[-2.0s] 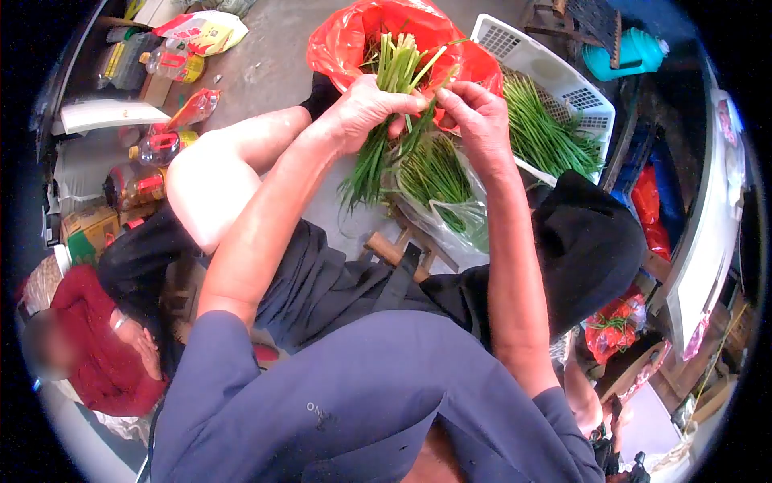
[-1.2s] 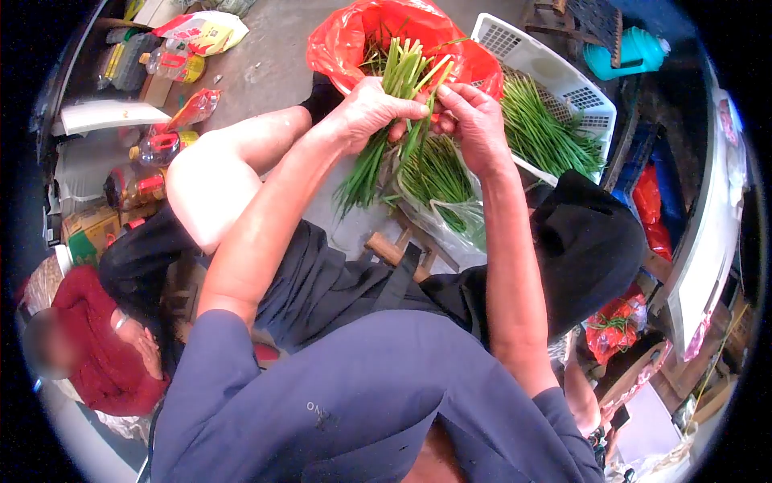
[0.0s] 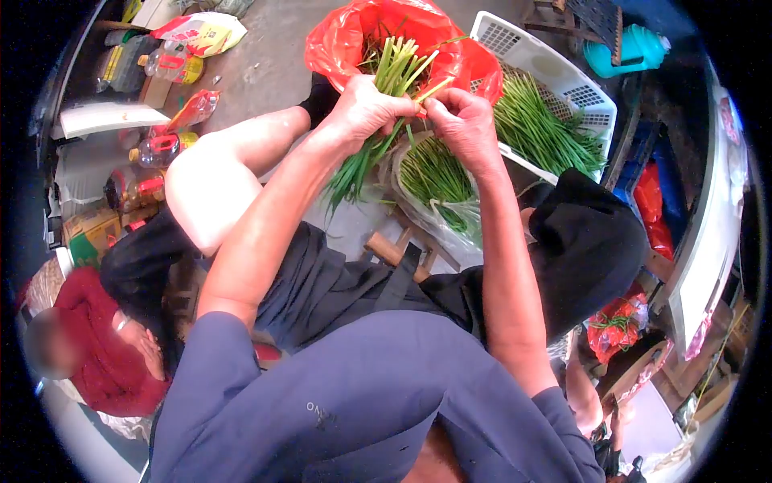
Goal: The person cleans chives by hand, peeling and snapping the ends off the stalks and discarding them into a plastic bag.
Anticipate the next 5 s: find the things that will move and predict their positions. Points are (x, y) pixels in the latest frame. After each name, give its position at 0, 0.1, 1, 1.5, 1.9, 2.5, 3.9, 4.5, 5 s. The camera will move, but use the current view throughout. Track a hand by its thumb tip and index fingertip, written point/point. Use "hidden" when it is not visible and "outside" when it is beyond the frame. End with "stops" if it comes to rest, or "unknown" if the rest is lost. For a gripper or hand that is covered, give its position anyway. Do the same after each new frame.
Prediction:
bunch of green chives: (381, 118) (381, 118) (357, 117) (360, 117) (369, 122) (370, 121) (369, 114) (356, 88) (345, 88)
left hand: (421, 105)/(414, 101) (419, 105)/(412, 101) (390, 92)/(387, 95) (394, 82)/(397, 82) (400, 88)/(404, 88) (403, 86)/(408, 91) (394, 82)/(406, 79) (371, 51)/(387, 59) (357, 44)/(368, 50)
right hand: (429, 103)/(427, 106) (428, 103)/(426, 106) (478, 40)/(474, 43) (412, 50)/(408, 61) (407, 71)/(401, 81) (411, 69)/(406, 84) (441, 54)/(435, 58) (440, 120)/(449, 131) (418, 176)/(425, 173)

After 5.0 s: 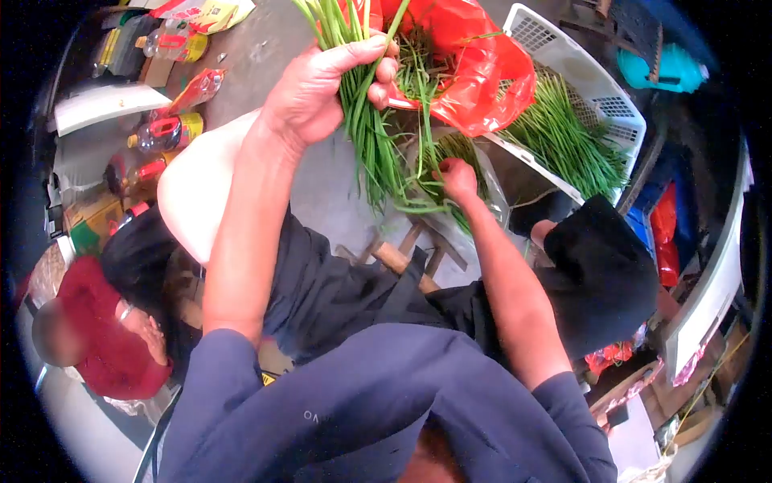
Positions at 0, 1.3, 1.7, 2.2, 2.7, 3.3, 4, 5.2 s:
bunch of green chives: (359, 97) (412, 174) (415, 167) (413, 156) (412, 159) (408, 158) (410, 157) (418, 154)
single chive stalk: hidden (459, 186) (465, 170) (453, 163) (446, 172) (442, 174) (444, 169) (438, 157)
left hand: (376, 43)/(390, 50) (465, 168)/(467, 160) (468, 166)/(468, 150) (461, 146)/(459, 135) (459, 147)/(458, 139) (454, 143)/(454, 137) (452, 143)/(456, 138) (464, 136)/(463, 139)
right hand: (433, 174)/(440, 170) (486, 144)/(475, 142) (489, 123)/(484, 135) (501, 111)/(481, 121) (469, 121)/(463, 141) (481, 110)/(465, 115) (492, 108)/(476, 115) (480, 112)/(468, 112)

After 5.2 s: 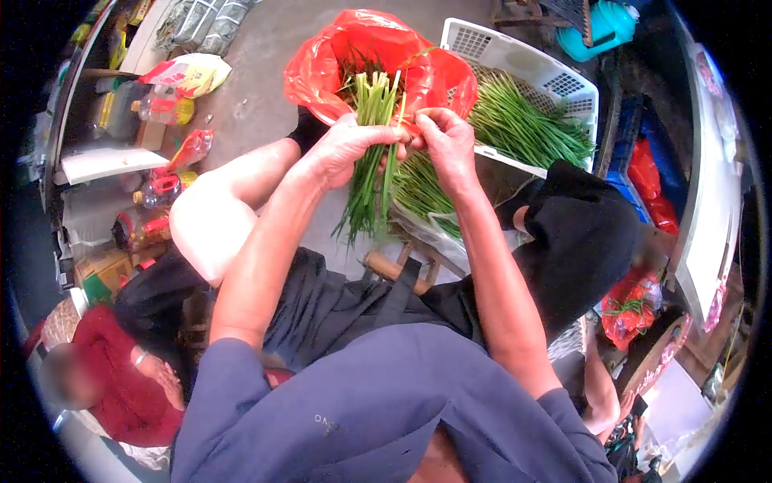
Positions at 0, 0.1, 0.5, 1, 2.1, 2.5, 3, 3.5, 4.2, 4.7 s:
bunch of green chives: (372, 155) (370, 155) (367, 158) (362, 151) (567, 76) (579, 75) (582, 72) (558, 91) (518, 110) hidden
left hand: (404, 129)/(406, 134) (402, 126)/(406, 130) (402, 132)/(404, 131) (397, 112)/(405, 115) (387, 111)/(392, 70) (511, 113)/(512, 87) (369, 78)/(379, 70) (374, 64)/(408, 49) outside outside
right hand: (421, 113)/(414, 118) (416, 113)/(410, 119) (404, 119)/(398, 129) (415, 113)/(398, 120) (543, 72)/(546, 78) (531, 50)/(525, 58) (540, 65)/(539, 68) (544, 103)/(548, 96) (451, 179)/(461, 175) (408, 184)/(413, 182)

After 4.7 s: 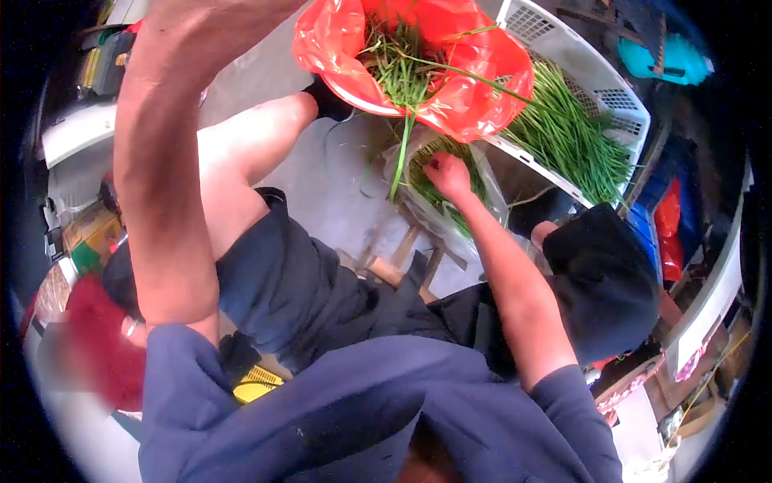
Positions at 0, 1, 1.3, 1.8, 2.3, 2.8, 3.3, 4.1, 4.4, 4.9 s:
single chive stalk: hidden (472, 211) (495, 224) (476, 218) (468, 172) (437, 172) (409, 159) (422, 147) (414, 141) (413, 143)
left hand: outside (475, 72)/(481, 71) (509, 201)/(505, 193) (507, 178)/(508, 176) (488, 142)/(481, 140) (468, 140)/(464, 140) (433, 121)/(430, 122) (425, 78)/(435, 84) (431, 83)/(436, 82) (424, 76)/(437, 83)
right hand: (427, 169)/(432, 166) (485, 163)/(484, 158) (535, 146)/(534, 149) (538, 130)/(529, 128) (503, 145)/(493, 142) (479, 134)/(480, 132) (513, 28)/(509, 36) (438, 52)/(435, 62) (435, 58)/(431, 65) (439, 54)/(430, 65)

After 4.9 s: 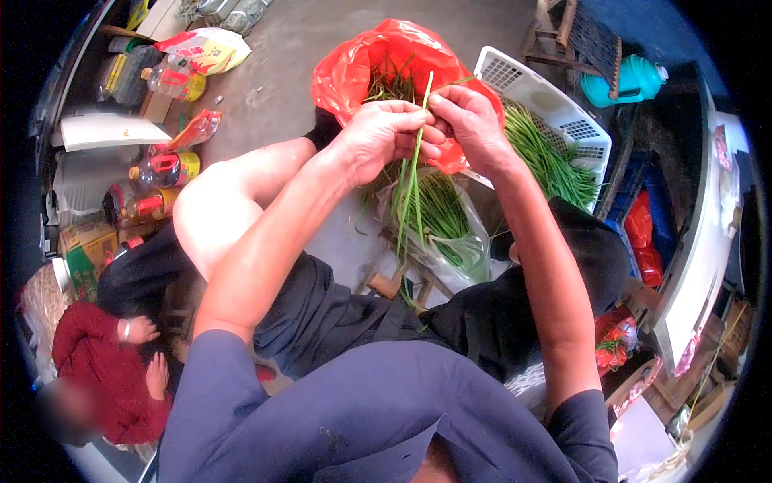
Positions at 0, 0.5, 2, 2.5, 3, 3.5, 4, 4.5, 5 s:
single chive stalk: (414, 163) (412, 177) (371, 141) (370, 139) (371, 144) (370, 150) (407, 168) (401, 176) (400, 169)
single chive stalk: hidden hidden hidden hidden hidden (434, 214) (455, 201) (439, 189) (427, 183)
left hand: (423, 112)/(431, 118) (424, 123)/(433, 132) (391, 87)/(409, 77) (394, 86)/(409, 81) (398, 90)/(412, 82) (412, 109)/(420, 101) (459, 165)/(458, 157) (450, 144)/(443, 142) (449, 147)/(441, 147)
right hand: (433, 97)/(426, 106) (450, 75)/(448, 84) (416, 202)/(420, 199) (420, 206)/(424, 202) (419, 211)/(424, 209) (448, 189)/(451, 192) (466, 171)/(459, 169) (463, 157)/(452, 163) (451, 156)/(450, 159)

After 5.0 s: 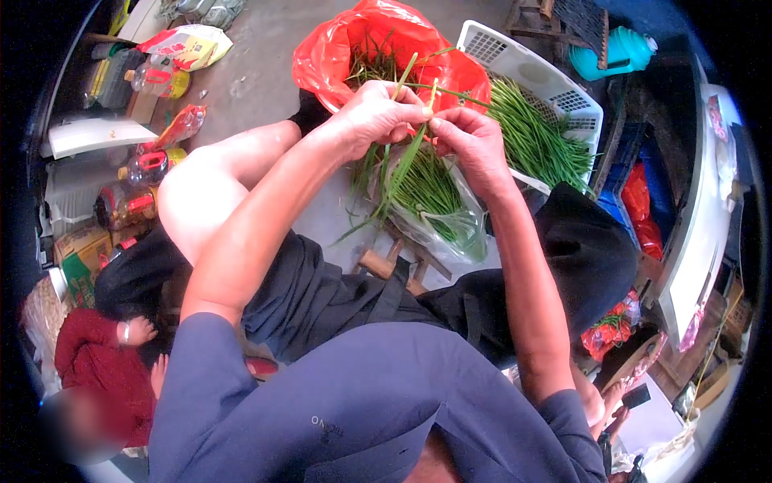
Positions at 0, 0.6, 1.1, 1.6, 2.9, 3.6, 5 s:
single chive stalk: (381, 139) (370, 139) (359, 135) (371, 143) (376, 146) (368, 149) (359, 142)
single chive stalk: (410, 151) (396, 150) (387, 141) (394, 151) (393, 154) (385, 152) (382, 147)
left hand: (431, 113)/(423, 113) (414, 120)/(408, 118) (398, 104)/(399, 104) (408, 103)/(409, 104) (409, 100)/(413, 102) (400, 103)/(407, 109) (399, 94)/(403, 105)
right hand: (433, 121)/(433, 126) (467, 90)/(464, 91) (442, 36)/(438, 41) (415, 87)/(410, 97) (421, 84)/(420, 98) (444, 68)/(438, 82) (418, 67)/(417, 69)

